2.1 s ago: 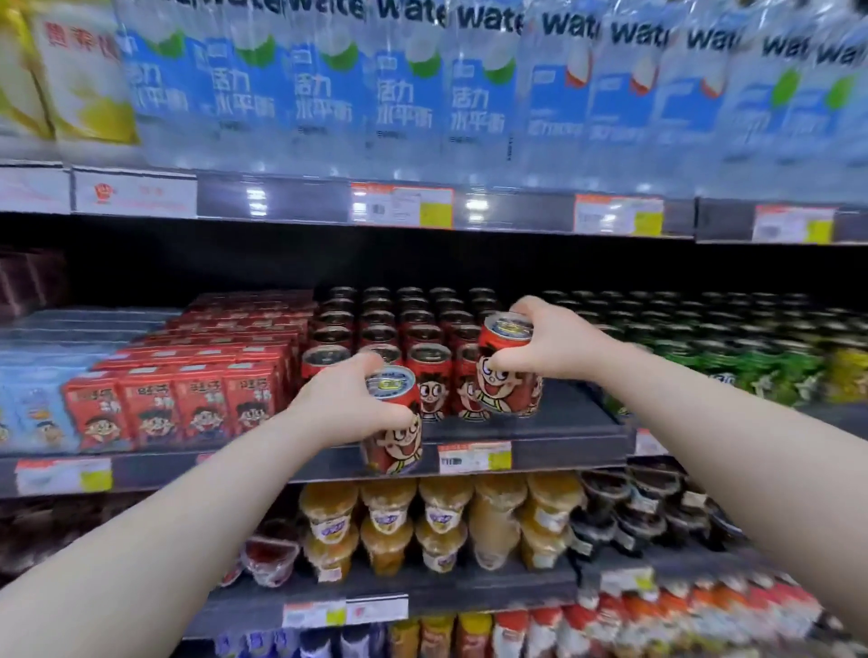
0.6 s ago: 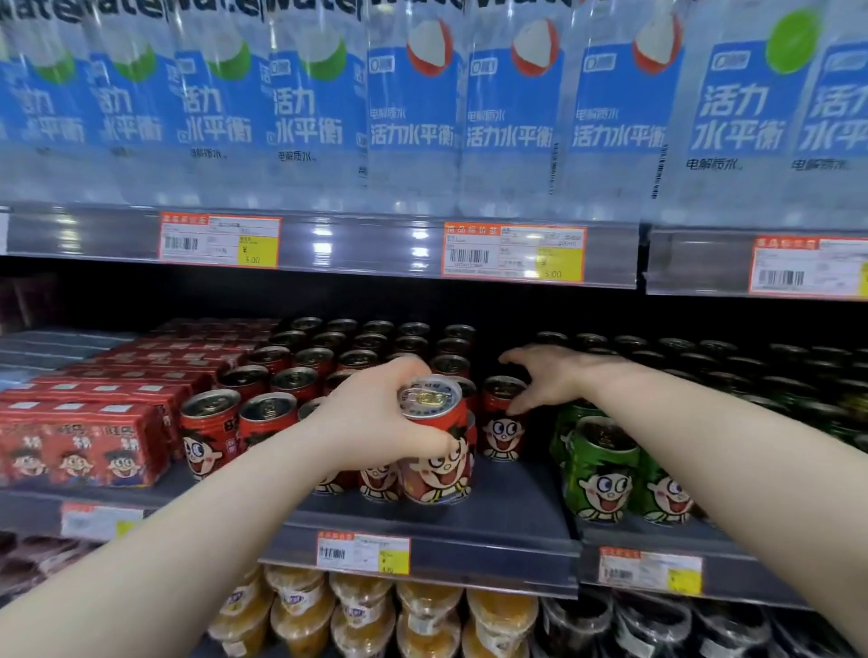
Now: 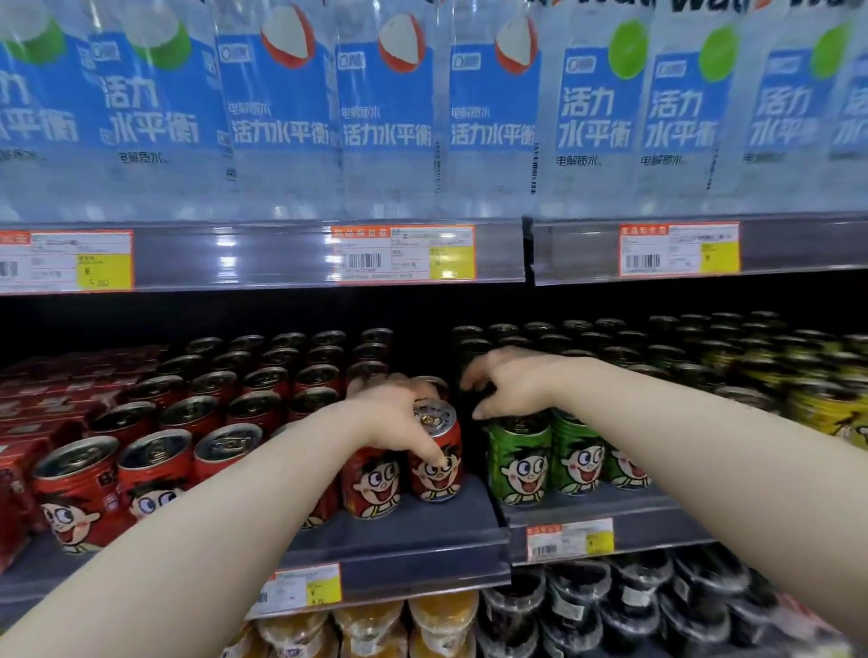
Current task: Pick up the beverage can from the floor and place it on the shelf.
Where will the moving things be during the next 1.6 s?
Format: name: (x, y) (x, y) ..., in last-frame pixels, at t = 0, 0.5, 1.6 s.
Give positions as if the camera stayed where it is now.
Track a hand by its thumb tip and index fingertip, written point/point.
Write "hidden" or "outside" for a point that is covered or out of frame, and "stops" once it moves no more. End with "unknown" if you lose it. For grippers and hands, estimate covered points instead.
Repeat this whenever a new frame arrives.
red cartoon-face beverage can: (430, 393) (430, 393) (413, 398)
left hand: (448, 457)/(439, 394) (376, 466)/(366, 389) (355, 454)/(365, 408)
right hand: (467, 411)/(455, 380) (433, 459)/(417, 390) (398, 405)/(407, 372)

